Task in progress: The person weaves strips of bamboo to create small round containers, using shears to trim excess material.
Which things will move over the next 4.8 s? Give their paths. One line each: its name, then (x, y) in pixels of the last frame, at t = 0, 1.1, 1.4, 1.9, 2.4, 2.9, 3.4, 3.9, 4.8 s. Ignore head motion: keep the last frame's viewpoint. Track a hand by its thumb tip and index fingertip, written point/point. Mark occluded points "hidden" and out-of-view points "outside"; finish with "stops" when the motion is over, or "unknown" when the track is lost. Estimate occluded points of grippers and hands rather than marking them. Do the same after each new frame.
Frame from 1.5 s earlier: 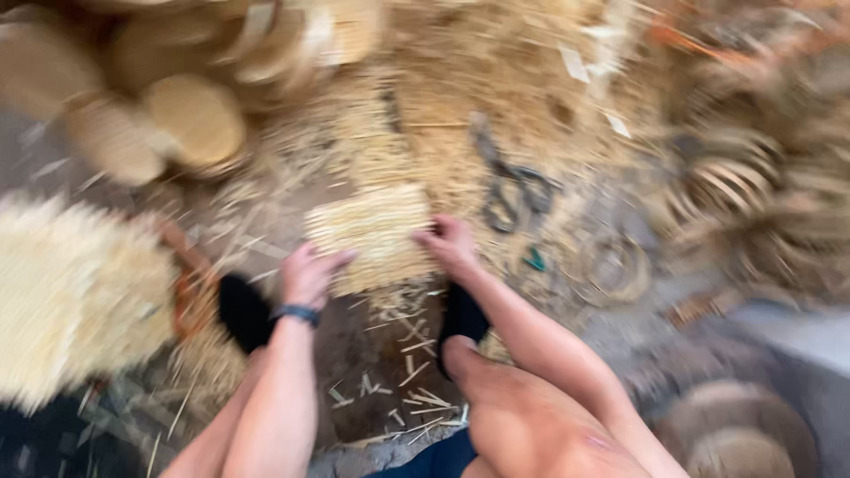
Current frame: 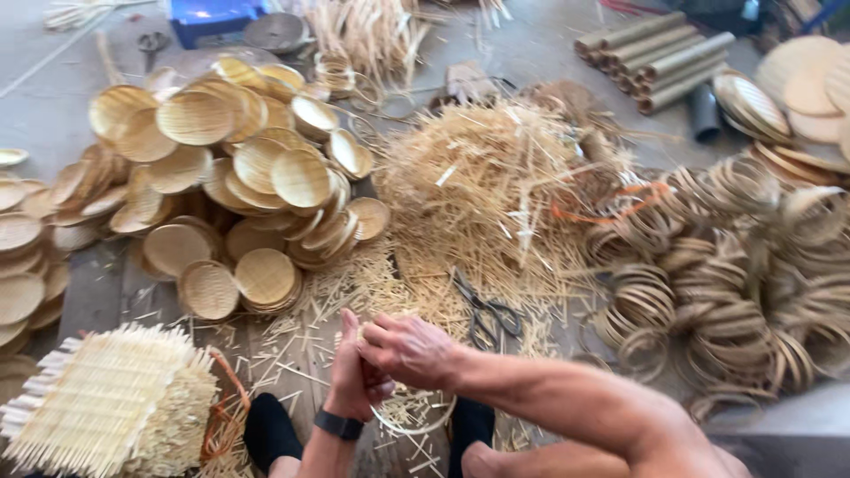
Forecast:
woven bamboo mat: (398, 388) (398, 388) (398, 388) (398, 388) (398, 388) (398, 388) (398, 388) (398, 388) (382, 342)
thin bamboo ring: (409, 392) (364, 373) (371, 365) (368, 363) (378, 367) (377, 366) (376, 366) (379, 362) (394, 372)
left hand: (341, 311)/(369, 353) (329, 336)/(325, 354) (336, 329)/(338, 346) (333, 362)/(330, 359) (349, 374)/(343, 371) (350, 365)/(344, 365) (352, 363)/(348, 366) (354, 356)/(345, 356) (387, 337)/(389, 336)
right hand: (376, 360)/(371, 350) (377, 320)/(390, 344) (389, 315)/(393, 339) (392, 346)/(396, 341) (404, 352)/(405, 346) (402, 349)/(405, 349) (411, 344)/(411, 346) (405, 346)/(408, 344) (392, 399)/(395, 414)

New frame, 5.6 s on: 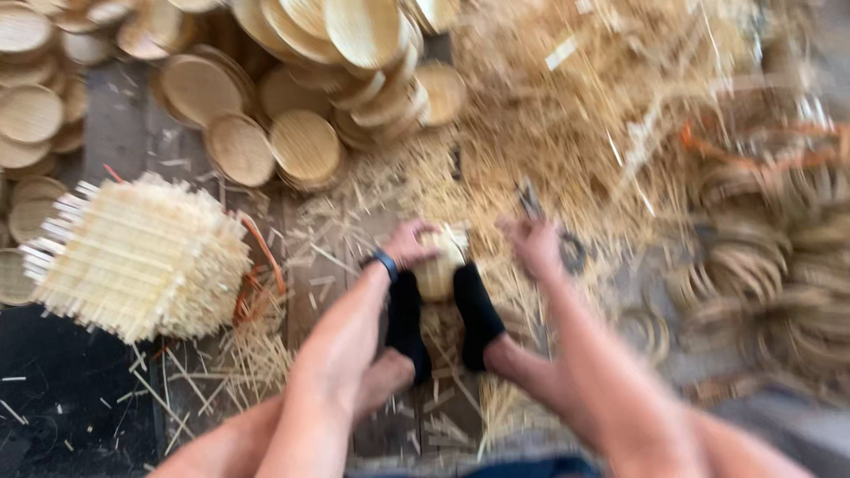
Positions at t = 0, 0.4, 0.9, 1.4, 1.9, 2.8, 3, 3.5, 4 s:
metal shears: (546, 227) (546, 227) (541, 262) (497, 286) (495, 276) (497, 274) stops
left hand: (446, 249)/(440, 227) (437, 309)/(445, 303) (449, 288)/(452, 258) (454, 283)/(436, 256) (457, 283)/(431, 262) (442, 296)/(443, 265) (450, 291)/(441, 265) (450, 296)/(450, 270) (454, 294)/(458, 273)
right hand: (503, 226)/(505, 224) (584, 272)/(590, 272) (548, 292)/(556, 277) (498, 299)/(520, 282) (498, 290)/(526, 275) (507, 280)/(526, 271) (505, 284)/(527, 267) (505, 285)/(529, 263) (504, 286)/(521, 262)

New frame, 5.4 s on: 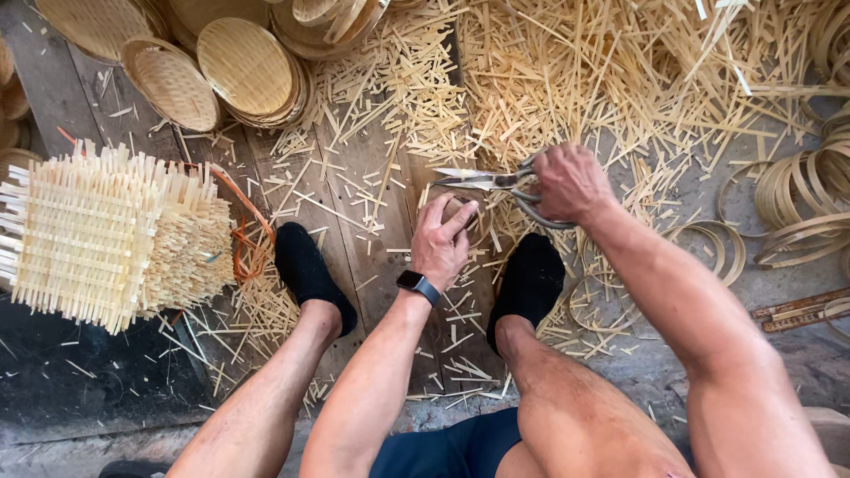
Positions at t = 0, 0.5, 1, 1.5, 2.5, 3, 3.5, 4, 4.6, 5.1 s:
thin bamboo ring: hidden hidden (466, 220) (472, 215) (463, 203) (453, 205) hidden hidden hidden hidden
round wooden mold with block handle: (453, 215) (465, 218) (466, 218) (472, 215) (463, 203) (461, 210) (501, 196) (452, 198) (447, 186) (444, 186)
metal shears: (506, 182) (580, 141) stops
woven bamboo mat: (80, 236) (80, 236) (80, 236) (80, 236) (80, 236) (80, 236) (80, 236) (80, 236) (88, 219) (77, 216)
left hand: (459, 232)/(476, 202) (475, 225)/(451, 195) (447, 199)/(438, 187) (441, 218)/(432, 202) (450, 225)/(452, 218) (435, 197)/(438, 185) outside/(203, 15) (426, 190)/(414, 173) (45, 285)/(42, 284) (68, 278)/(68, 278)
right hand: (534, 186)/(555, 173) (560, 181)/(574, 157) (494, 197)/(497, 198) (498, 223)/(501, 220) (491, 216)/(495, 211) (460, 227)/(473, 211) (519, 197)/(509, 200) (480, 189)/(473, 192) (473, 194)/(471, 201) (474, 195)/(473, 206)

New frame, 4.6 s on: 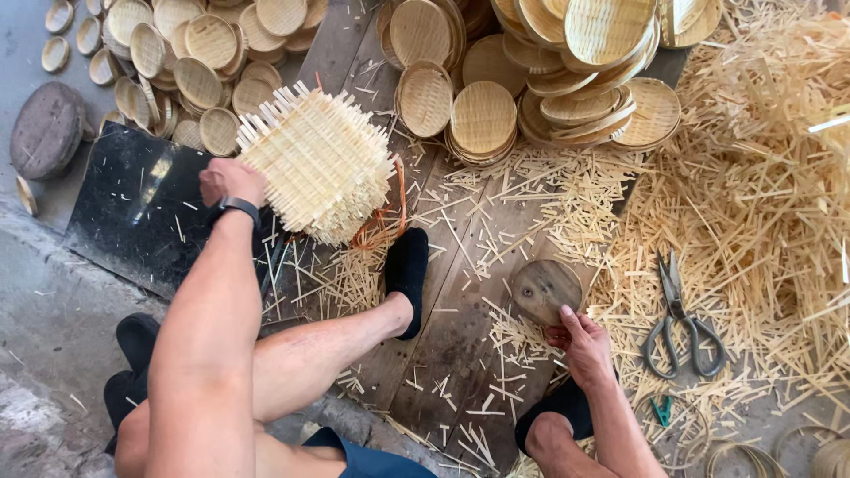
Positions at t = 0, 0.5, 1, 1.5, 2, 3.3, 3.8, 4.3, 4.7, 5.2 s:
woven bamboo mat: (311, 154) (310, 148) (296, 130) (544, 295) (540, 301) (542, 296) (551, 304) (551, 305) (555, 298) (570, 308)
left hand: (251, 172)/(247, 171) (267, 178)/(265, 178) (246, 148)/(248, 148) (498, 285)/(498, 274) (507, 295)/(500, 278) (495, 279)/(495, 275) (507, 292)/(502, 285) (508, 295)/(504, 290) (506, 289)/(500, 274) (501, 266)/(493, 254)
right hand: (565, 310)/(557, 315) (565, 311)/(556, 320) (562, 311)/(553, 319) (593, 316)/(584, 313) (570, 324)/(575, 321) (628, 382)/(640, 378) (575, 318)/(583, 308) (575, 320)/(586, 312) (652, 362)/(670, 360) outside

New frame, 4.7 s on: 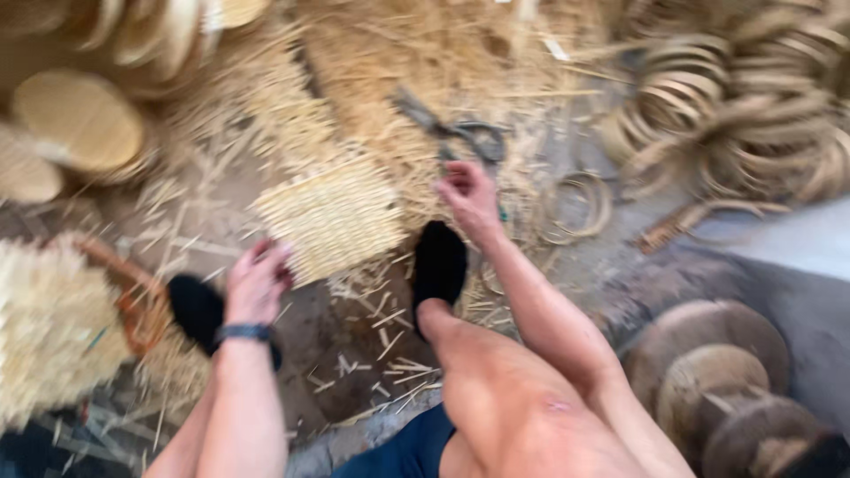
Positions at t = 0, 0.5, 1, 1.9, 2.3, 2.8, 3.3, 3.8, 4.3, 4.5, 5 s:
woven bamboo mat: (329, 215) (348, 211) (348, 211) (348, 211) (348, 211) (348, 211) (348, 211) (348, 211) (348, 211) (348, 211) (363, 203)
thin bamboo ring: hidden hidden (418, 292) (317, 246) (331, 226) (344, 220) (348, 217) (355, 215) (353, 215) (354, 218) (361, 211)
left hand: (286, 250)/(274, 238) (254, 242)/(239, 236) (316, 171)/(394, 240) (241, 201)/(254, 235) (253, 194)/(256, 239) (306, 229)/(298, 220) (316, 228)/(305, 221) (320, 225)/(311, 221) (320, 227)/(313, 220) (321, 230)/(312, 223) (340, 178)/(341, 175)
right hand: (438, 187)/(449, 170) (542, 217)/(548, 219) (375, 257)/(354, 235) (327, 181)/(333, 210) (349, 175)/(329, 172) (369, 198)/(373, 188) (377, 197)/(378, 188) (376, 197)/(380, 187) (375, 199)/(378, 189) (379, 201)/(381, 190) (370, 241)/(370, 259)

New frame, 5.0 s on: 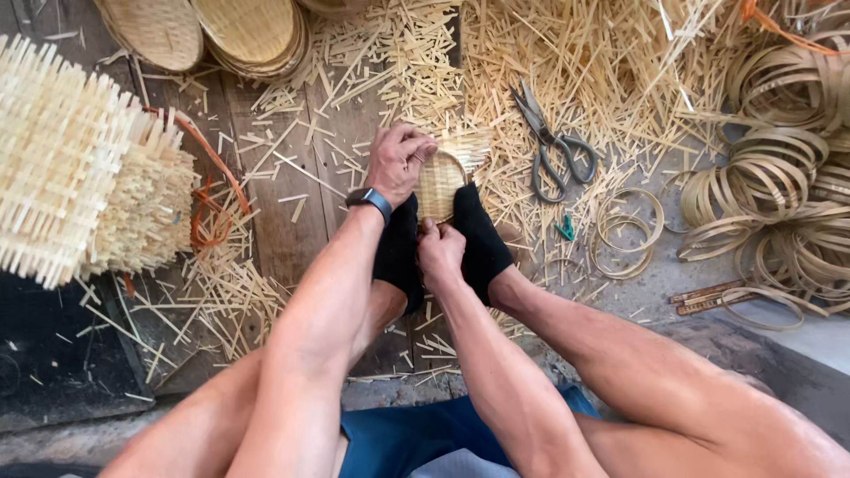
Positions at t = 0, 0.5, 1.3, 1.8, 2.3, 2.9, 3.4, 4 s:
round wooden mold with block handle: hidden hidden (430, 165) (453, 167) (443, 165) (447, 170) (439, 168) (438, 169)
metal shears: (550, 142) (550, 142) (550, 142) (550, 165) (521, 202) (505, 169) stops
woven bamboo mat: (440, 179) (434, 181) (437, 172) (470, 172) (449, 164) (454, 174) (445, 170) (444, 165)
left hand: (435, 147)/(434, 144) (430, 145)/(424, 150) (428, 196)/(433, 195) (446, 186)/(464, 149) (441, 185)/(450, 152) (429, 190)/(455, 157) (439, 187)/(450, 152) (450, 184)/(450, 153)
right hand: (428, 218)/(421, 235) (457, 167)/(464, 173) (629, 152)/(637, 146) (553, 196)/(566, 183) (514, 221)/(530, 204) (517, 181)/(540, 163) (535, 172)/(542, 162) (521, 180)/(545, 159)

